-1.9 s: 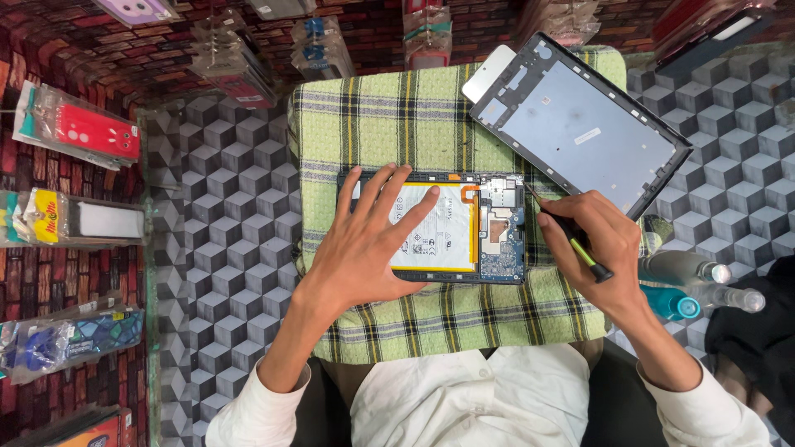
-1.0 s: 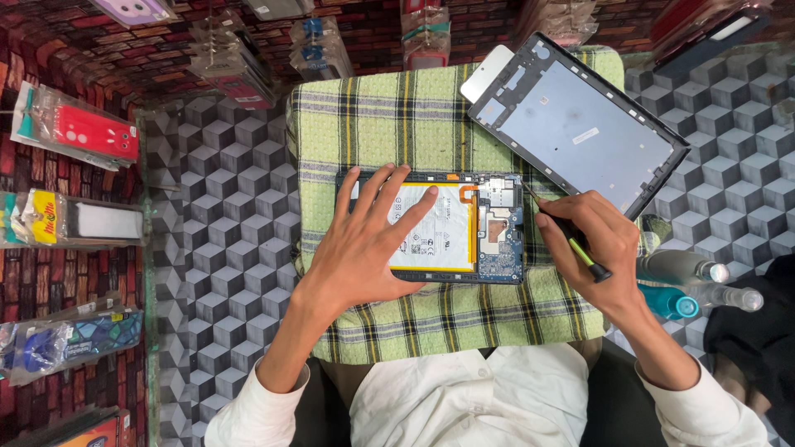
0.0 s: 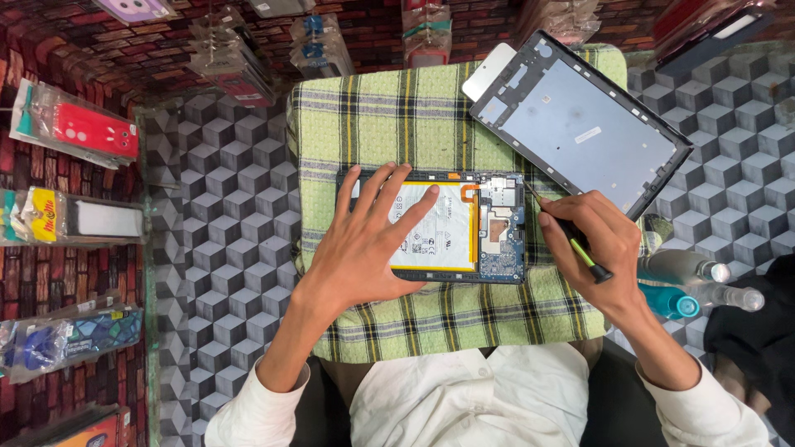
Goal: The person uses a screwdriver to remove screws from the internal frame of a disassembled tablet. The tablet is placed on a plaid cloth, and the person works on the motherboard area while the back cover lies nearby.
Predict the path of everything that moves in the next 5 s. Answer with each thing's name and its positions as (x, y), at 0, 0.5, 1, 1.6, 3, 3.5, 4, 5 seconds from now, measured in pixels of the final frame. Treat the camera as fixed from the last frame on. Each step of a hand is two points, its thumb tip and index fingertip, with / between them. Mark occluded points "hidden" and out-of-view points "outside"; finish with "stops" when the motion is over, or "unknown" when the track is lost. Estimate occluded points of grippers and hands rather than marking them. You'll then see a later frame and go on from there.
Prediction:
black and yellow-green screwdriver: (573, 237) (573, 241) (571, 240) (566, 238) (578, 240) (579, 241) (571, 209) (568, 230)
left hand: (423, 290)/(435, 189) (423, 290)/(435, 190) (423, 290)/(435, 191) (424, 290)/(434, 190) (442, 296)/(432, 183) stops
right hand: (543, 216)/(551, 212) (547, 217)/(553, 214) (542, 217)/(549, 213) (541, 215)/(548, 212) (537, 232)/(543, 220) (536, 230)/(540, 222) (527, 201)/(534, 208) (522, 221)/(523, 222)

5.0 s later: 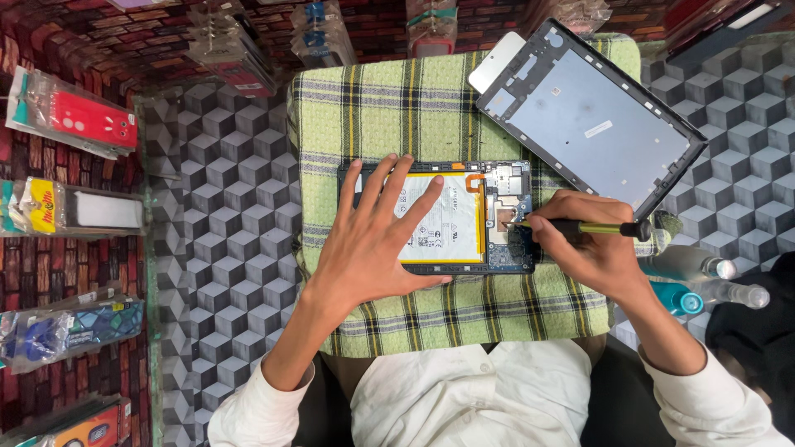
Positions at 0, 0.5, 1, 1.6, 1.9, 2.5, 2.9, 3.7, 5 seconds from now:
black and yellow-green screwdriver: (578, 227) (575, 229) (579, 228) (577, 226) (591, 218) (576, 227) (577, 233) (568, 245) (576, 245)
right hand: (530, 217)/(531, 218) (528, 220)/(531, 220) (530, 219)/(531, 220) (529, 218)/(528, 218) (544, 211)/(539, 212) (531, 223)/(533, 222) (534, 230)/(536, 232) (524, 247)/(530, 246) (533, 251)/(536, 250)

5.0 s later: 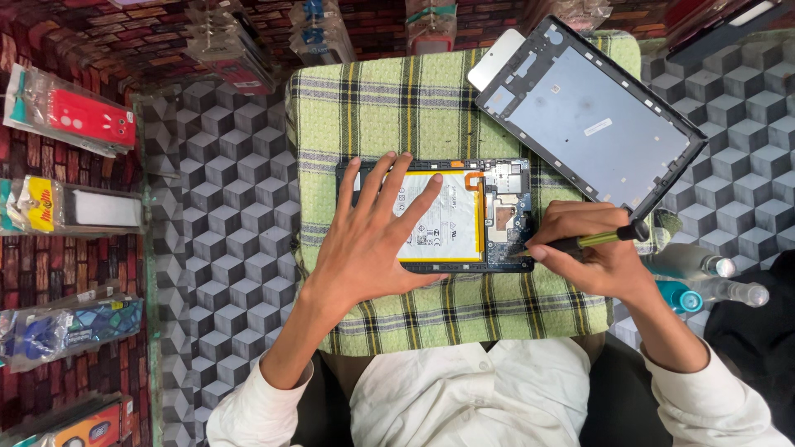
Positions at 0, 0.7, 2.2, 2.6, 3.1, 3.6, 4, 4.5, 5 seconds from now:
black and yellow-green screwdriver: (576, 243) (592, 232) (588, 239) (589, 233) (589, 235) (591, 231) (594, 230) stops
right hand: (533, 249)/(536, 248) (540, 232)/(547, 238) (542, 230)/(552, 239) (541, 222)/(553, 229) (539, 224)/(548, 231) (539, 220)/(552, 227) (544, 219)/(557, 227) (544, 216)/(555, 223) (544, 214)/(552, 221)

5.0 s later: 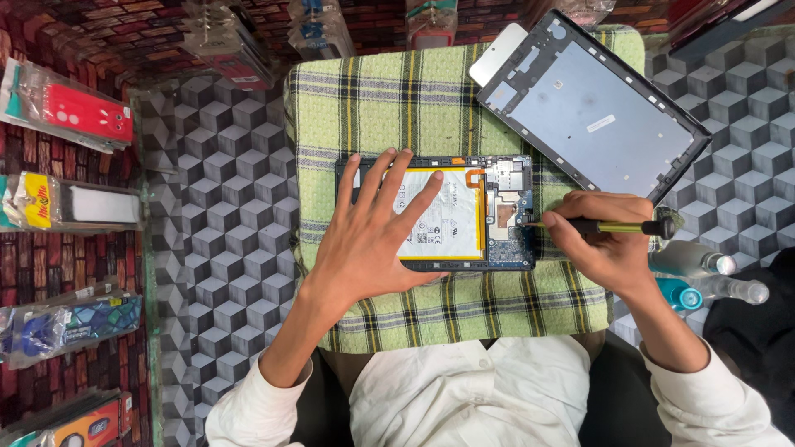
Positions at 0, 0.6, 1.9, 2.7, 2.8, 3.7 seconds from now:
black and yellow-green screwdriver: (596, 226) (593, 227) (572, 247) stops
right hand: (544, 212)/(552, 219) (542, 211)/(551, 218) (522, 244)/(527, 240) (520, 248)/(528, 244) stops

